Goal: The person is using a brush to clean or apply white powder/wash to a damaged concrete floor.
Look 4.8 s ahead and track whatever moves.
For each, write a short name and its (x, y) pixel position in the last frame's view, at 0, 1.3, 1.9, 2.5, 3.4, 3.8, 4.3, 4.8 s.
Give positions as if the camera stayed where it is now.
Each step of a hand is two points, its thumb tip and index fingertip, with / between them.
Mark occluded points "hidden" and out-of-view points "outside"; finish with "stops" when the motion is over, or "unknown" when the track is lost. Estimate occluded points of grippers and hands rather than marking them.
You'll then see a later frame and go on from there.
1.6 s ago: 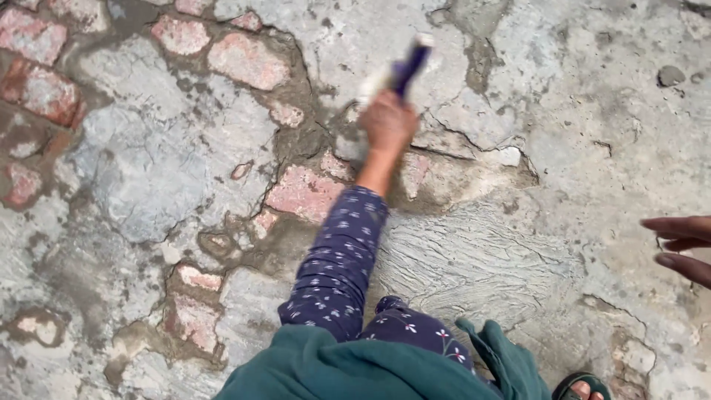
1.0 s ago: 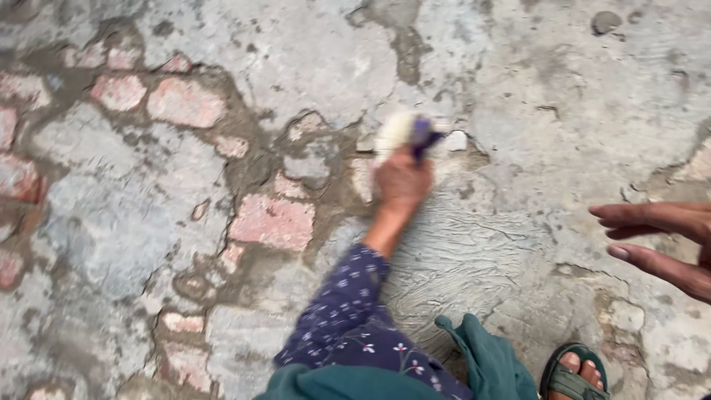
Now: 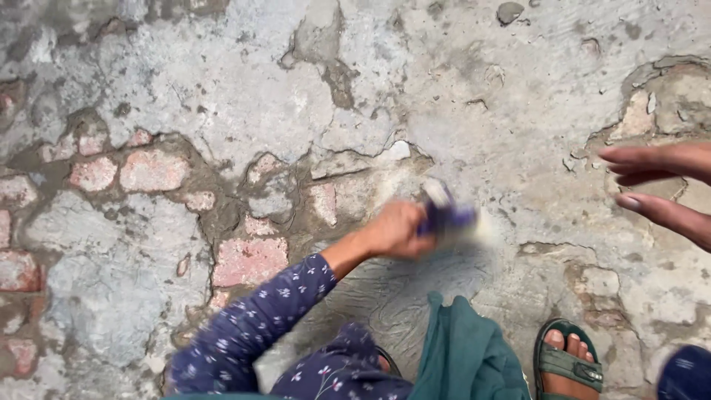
purple hand brush with white bristles: (450, 219) (368, 89) (320, 20) (499, 171) outside (709, 177) outside outside
left hand: (430, 215)/(426, 203) (357, 107)/(356, 99) (328, 50)/(318, 50) (476, 191)/(477, 176) (670, 233)/(683, 227) (673, 207)/(676, 192) outside outside
right hand: (615, 202)/(599, 160) (607, 248)/(597, 201) (600, 237)/(594, 196) (695, 251)/(690, 202) outside outside outside outside

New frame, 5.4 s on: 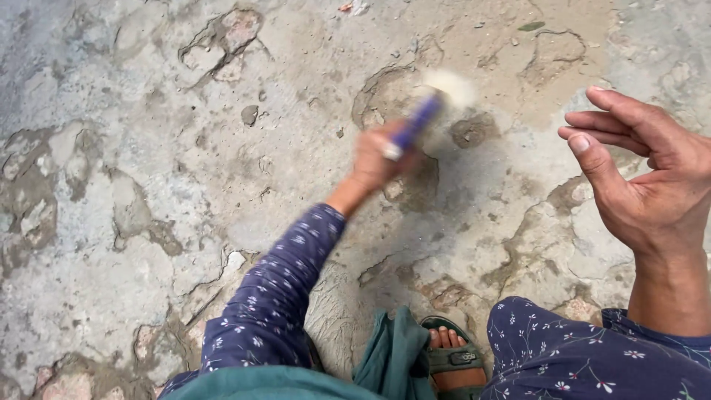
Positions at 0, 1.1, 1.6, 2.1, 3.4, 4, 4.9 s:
purple hand brush with white bristles: (423, 114) (477, 149) (422, 107) (444, 98) (449, 108) (419, 158) (342, 144)
left hand: (416, 154)/(416, 136) (465, 155)/(456, 147) (439, 120)/(439, 114) (459, 106)/(456, 104) (437, 142)/(444, 140) (385, 177)/(388, 173) (328, 170)/(323, 155)
right hand: (574, 130)/(592, 93) (627, 136)/(650, 103) (609, 143)/(627, 112) (582, 156)/(594, 127) (637, 146)/(660, 115) (576, 147)/(590, 118) (552, 160)/(563, 128)

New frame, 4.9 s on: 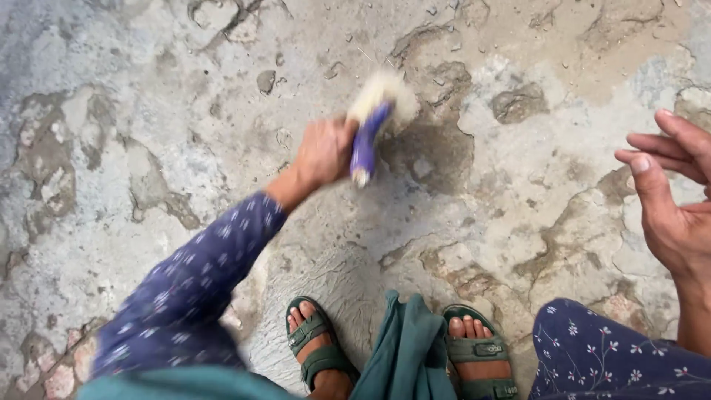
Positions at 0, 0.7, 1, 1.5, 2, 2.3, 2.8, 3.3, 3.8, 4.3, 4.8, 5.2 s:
purple hand brush with white bristles: (372, 122) (429, 222) (436, 123) (475, 161) (525, 204) (521, 213) (520, 220) (507, 221) (409, 130) (384, 157) (377, 142) (478, 188)
left hand: (356, 150)/(351, 133) (416, 209)/(420, 200) (412, 147)/(417, 138) (456, 139)/(453, 127) (414, 157)/(412, 160) (419, 154)/(412, 155) (426, 153)/(416, 162) (392, 123)/(389, 130) (387, 117)/(386, 120) (312, 73)/(316, 80) (238, 249)/(234, 244) (291, 225)/(292, 217)
right hand: (635, 155)/(658, 117) (635, 168)/(659, 135) (610, 165)/(631, 128) (489, 200)/(504, 128) (524, 221)/(546, 221) (512, 237)/(527, 226) (507, 243)/(518, 217) (500, 244)/(504, 217) (417, 149)/(424, 130) (400, 163)/(396, 150) (403, 152)/(402, 146) (484, 198)/(500, 194)

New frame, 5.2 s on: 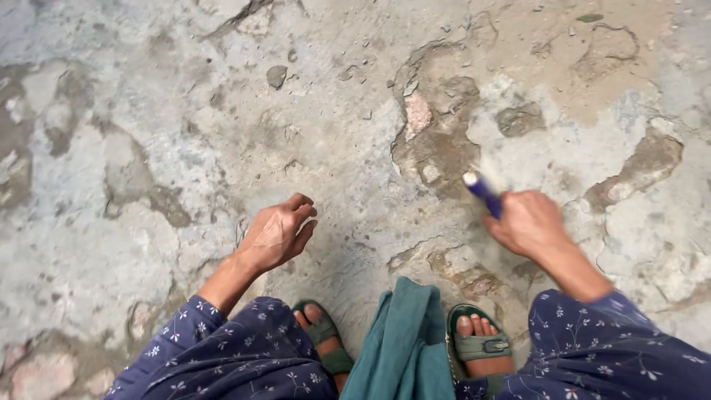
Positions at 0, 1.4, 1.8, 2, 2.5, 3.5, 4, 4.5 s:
purple hand brush with white bristles: (485, 194) (472, 26) (552, 148) (561, 61) (575, 74) (466, 5) (463, 11) outside
left hand: (313, 224)/(312, 216) (327, 139)/(324, 134) (346, 141)/(344, 135) (355, 140)/(353, 134) (354, 140)/(353, 132) stops
right hand: (493, 203)/(504, 201) (461, 45)/(465, 51) (533, 151)/(543, 145) (533, 81)/(554, 68) (556, 94)/(564, 83) (467, 35)/(470, 14) (450, 33)/(453, 26) (446, 19)/(451, 7)

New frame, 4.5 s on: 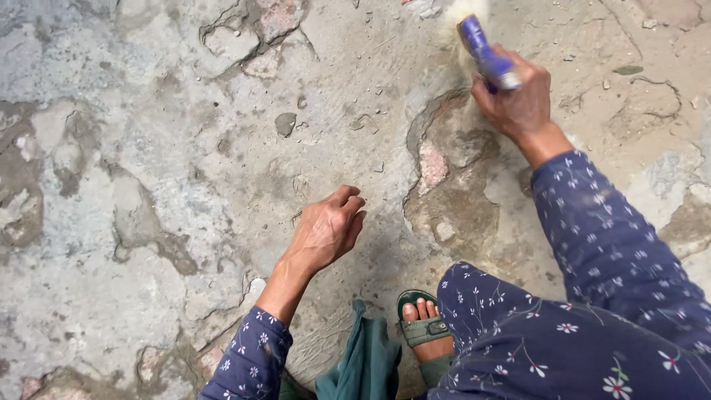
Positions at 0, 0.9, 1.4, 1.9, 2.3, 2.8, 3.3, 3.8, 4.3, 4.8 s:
purple hand brush with white bristles: (480, 50) (465, 85) (514, 57) (499, 225) (559, 103) (417, 170) (514, 145) (473, 107) (466, 64) (471, 89)
left hand: (359, 217)/(357, 207) (390, 208)/(388, 199) (398, 157)/(410, 152) (431, 140)/(428, 137) (415, 109)/(413, 114) (449, 191)/(430, 159) (502, 153)/(505, 145) (468, 120)/(469, 98) (467, 86)/(466, 78) (459, 144)/(458, 126)
right hand: (469, 84)/(475, 71) (465, 111)/(476, 114) (503, 85)/(517, 94) (500, 229)/(500, 229) (549, 122)/(553, 129) (429, 206)/(444, 170) (647, 143)/(656, 128) (649, 160)/(662, 139) (654, 154)/(669, 134) (630, 151)/(646, 132)

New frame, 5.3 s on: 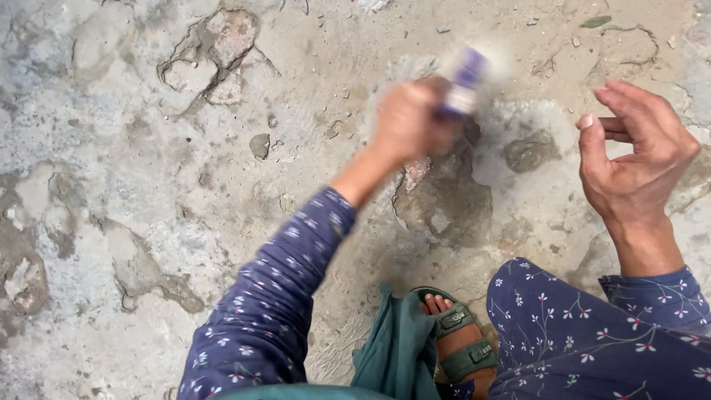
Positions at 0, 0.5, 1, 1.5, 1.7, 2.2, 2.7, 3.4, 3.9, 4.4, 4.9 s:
purple hand brush with white bristles: (467, 80) (399, 100) (554, 148) (406, 127) (466, 67) (436, 107) (332, 148) (447, 173) (461, 105) (360, 80) (340, 156)
left hand: (458, 126)/(453, 114) (387, 122)/(382, 114) (527, 162)/(528, 148) (399, 135)/(393, 131) (462, 88)/(453, 79) (438, 149)/(421, 141) (336, 177)/(331, 168) (439, 183)/(434, 175) (449, 124)/(447, 109) (368, 107)/(360, 102) (355, 167)/(340, 161)
right hand: (588, 113)/(598, 96) (598, 113)/(609, 94) (612, 108)/(621, 92) (593, 114)/(603, 93) (595, 121)/(605, 95) (587, 132)/(594, 112) (532, 133)/(541, 115) (629, 131)/(641, 113) (638, 126)/(648, 111) (482, 134)/(481, 131) (490, 127)/(491, 139)

